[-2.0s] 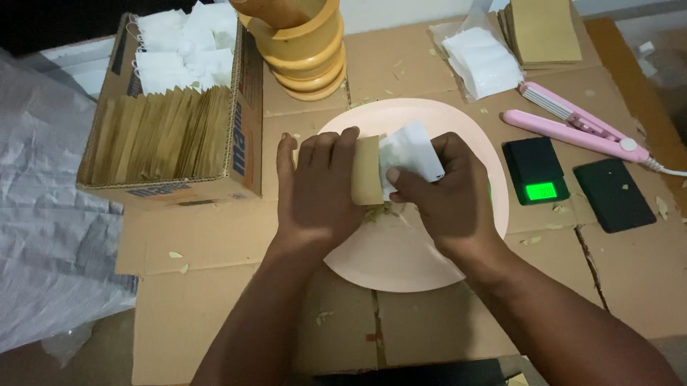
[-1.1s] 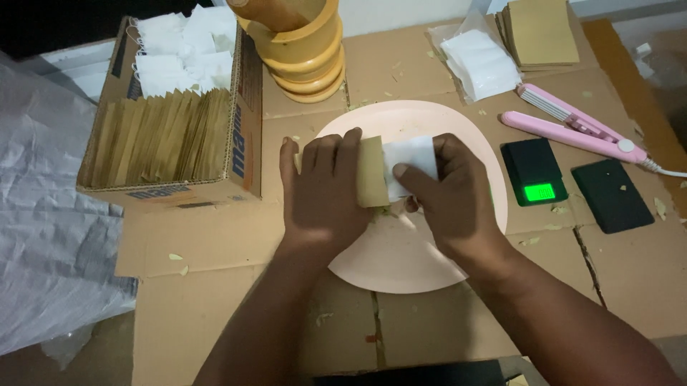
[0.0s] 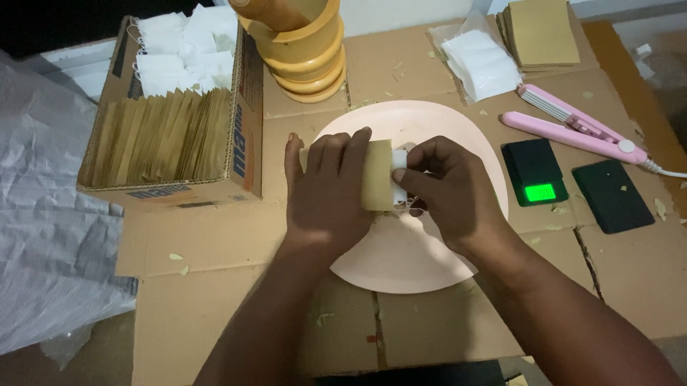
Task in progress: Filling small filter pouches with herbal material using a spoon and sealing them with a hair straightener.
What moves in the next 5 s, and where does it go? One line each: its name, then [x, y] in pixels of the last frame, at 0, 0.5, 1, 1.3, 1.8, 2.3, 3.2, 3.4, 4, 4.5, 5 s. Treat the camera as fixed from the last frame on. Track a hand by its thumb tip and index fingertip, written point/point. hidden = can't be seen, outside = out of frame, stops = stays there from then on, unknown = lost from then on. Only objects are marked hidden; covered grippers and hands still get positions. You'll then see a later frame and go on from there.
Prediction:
brown paper envelope: [371, 175] [390, 187] [400, 194] [393, 194] [369, 191] [380, 200] [344, 182] [342, 180] [348, 184] [345, 181] [341, 178]
white filter pouch: [399, 175] [417, 175] [414, 199] [412, 213] [392, 194] [399, 217] hidden hidden hidden hidden hidden
left hand: [369, 211]/[366, 134] [373, 201]/[392, 141] [386, 204]/[405, 148] [378, 216]/[399, 147] [388, 215]/[388, 151] [386, 220]/[400, 159] [303, 141]/[315, 110] [333, 172]/[319, 110] [321, 155]/[331, 120] [291, 149]/[318, 115] [305, 153]/[316, 118]
right hand: [397, 173]/[406, 167] [388, 187]/[396, 177] [388, 191]/[391, 181] [391, 191]/[387, 174] [394, 206]/[389, 188] [399, 183]/[405, 206] [382, 188]/[369, 156] [377, 195]/[365, 158] [387, 184]/[368, 171] [387, 194]/[367, 161] [383, 187]/[371, 150]

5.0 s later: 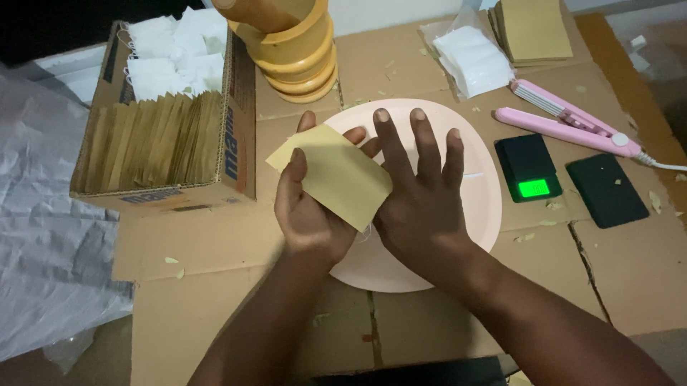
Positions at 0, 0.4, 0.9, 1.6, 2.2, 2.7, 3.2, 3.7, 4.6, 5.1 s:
left hand: [297, 151]/[309, 115] [299, 148]/[309, 115] [305, 150]/[313, 116] [312, 150]/[319, 114] [289, 141]/[303, 111] [275, 145]/[300, 115] stops
right hand: [377, 183]/[364, 146] [378, 194]/[351, 157] [382, 196]/[368, 139] [380, 198]/[359, 154] [375, 194]/[364, 153] [383, 199]/[353, 164] [385, 200]/[360, 154] [389, 205]/[380, 140] [382, 200]/[369, 151] [389, 204]/[364, 147]

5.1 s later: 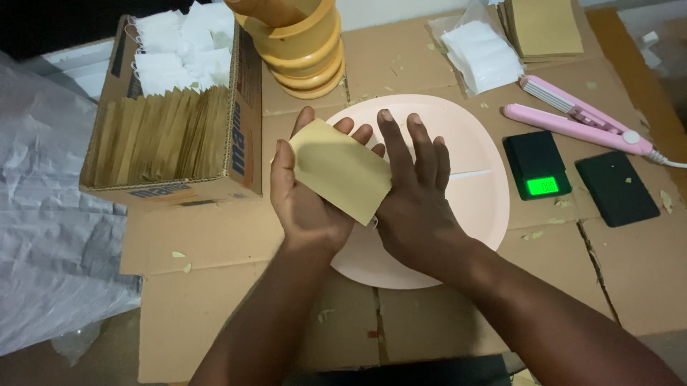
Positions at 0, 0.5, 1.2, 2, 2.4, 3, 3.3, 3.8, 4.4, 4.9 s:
brown paper envelope: [339, 169] [306, 155] [327, 164] [320, 162] [322, 164] [323, 163] [324, 161] [321, 161] [337, 167] [337, 162]
left hand: [280, 141]/[308, 112] [237, 138]/[266, 104] [263, 139]/[296, 113] [256, 142]/[289, 115] [258, 143]/[291, 116] [260, 142]/[292, 114] [262, 142]/[292, 113] [258, 142]/[288, 114] [282, 144]/[313, 123] [287, 147]/[314, 125]
right hand: [392, 200]/[368, 143] [357, 207]/[367, 188] [375, 170]/[381, 181] [385, 188]/[378, 182] [372, 198]/[358, 197] [381, 187]/[378, 180] [369, 198]/[356, 176] [384, 176]/[386, 174] [372, 167]/[378, 175] [403, 178]/[379, 161]

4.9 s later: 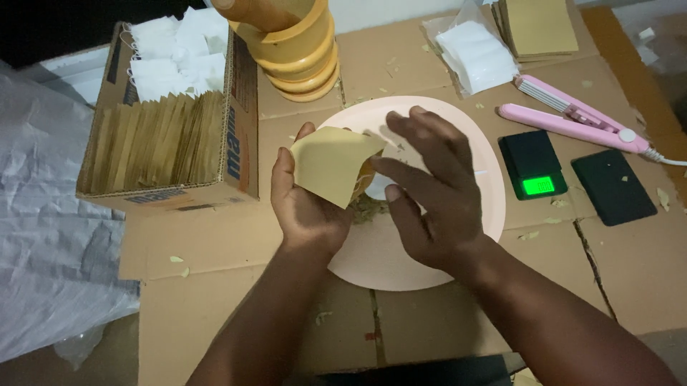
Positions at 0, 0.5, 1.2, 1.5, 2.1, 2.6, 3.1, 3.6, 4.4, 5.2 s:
brown paper envelope: [333, 164] [341, 169] [341, 166] [344, 168] [345, 170] [344, 168] [338, 164] [340, 164] [391, 152] [381, 188]
left hand: [282, 149]/[309, 127] [288, 149]/[317, 128] [290, 150]/[319, 126] [292, 150]/[325, 128] [292, 151]/[324, 129] [293, 150]/[322, 128] [287, 152]/[310, 129] [289, 152]/[311, 129] [317, 143]/[290, 105] [386, 179]/[380, 169]
right hand: [397, 179]/[373, 163] [380, 195]/[369, 191] [373, 190]/[372, 178] [372, 192]/[372, 181] [373, 190]/[368, 189] [370, 188]/[371, 181] [373, 189]/[366, 175] [381, 190]/[374, 171] [440, 135]/[439, 117] [402, 163]/[402, 143]

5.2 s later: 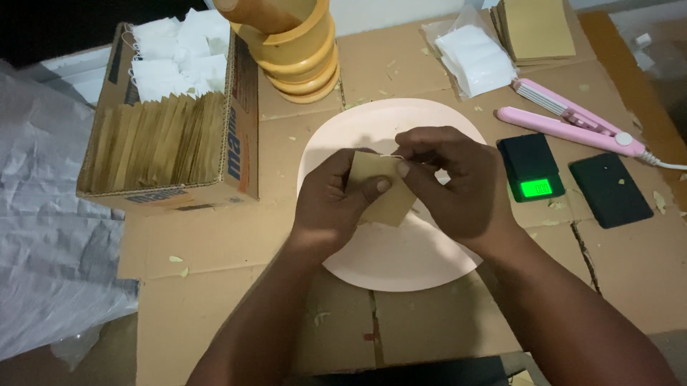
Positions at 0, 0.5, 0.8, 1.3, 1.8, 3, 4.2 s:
brown paper envelope: [382, 188] [385, 174] [380, 177] [386, 178] [391, 178] [389, 180] [326, 140]
left hand: [387, 179]/[380, 170] [425, 206]/[353, 128] [413, 200]/[352, 131] [408, 202]/[361, 136] [406, 203]/[363, 136] [409, 190]/[361, 138] [306, 133]/[306, 132]
right hand: [402, 163]/[403, 143] [409, 166]/[410, 148] [399, 173]/[396, 152] [407, 170]/[402, 163] [421, 163]/[416, 158] [416, 186]/[398, 171] [458, 133]/[458, 114]

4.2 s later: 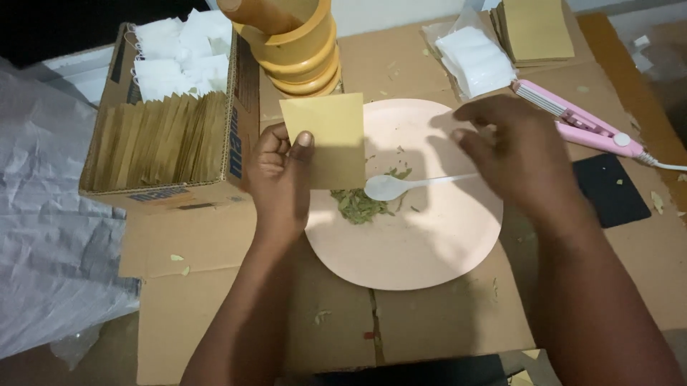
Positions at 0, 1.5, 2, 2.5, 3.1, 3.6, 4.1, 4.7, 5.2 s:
brown paper envelope: [327, 139] [344, 155] [360, 164] [359, 169] [365, 174] [369, 180] stops
pink hair straightener: [585, 125] [556, 114] [563, 113] [581, 104] [458, 136] [400, 145] stops
left hand: [307, 133]/[307, 131] [325, 141]/[326, 137] [340, 148]/[341, 149] [345, 157]/[343, 145] [349, 157]/[353, 148] [350, 159]/[354, 148] [352, 159]/[356, 148] stops
right hand: [458, 133]/[458, 114] [575, 138]/[569, 120] [570, 148]/[573, 132] [574, 146]/[576, 127] [454, 180]/[441, 132] [431, 178]/[425, 137] stops

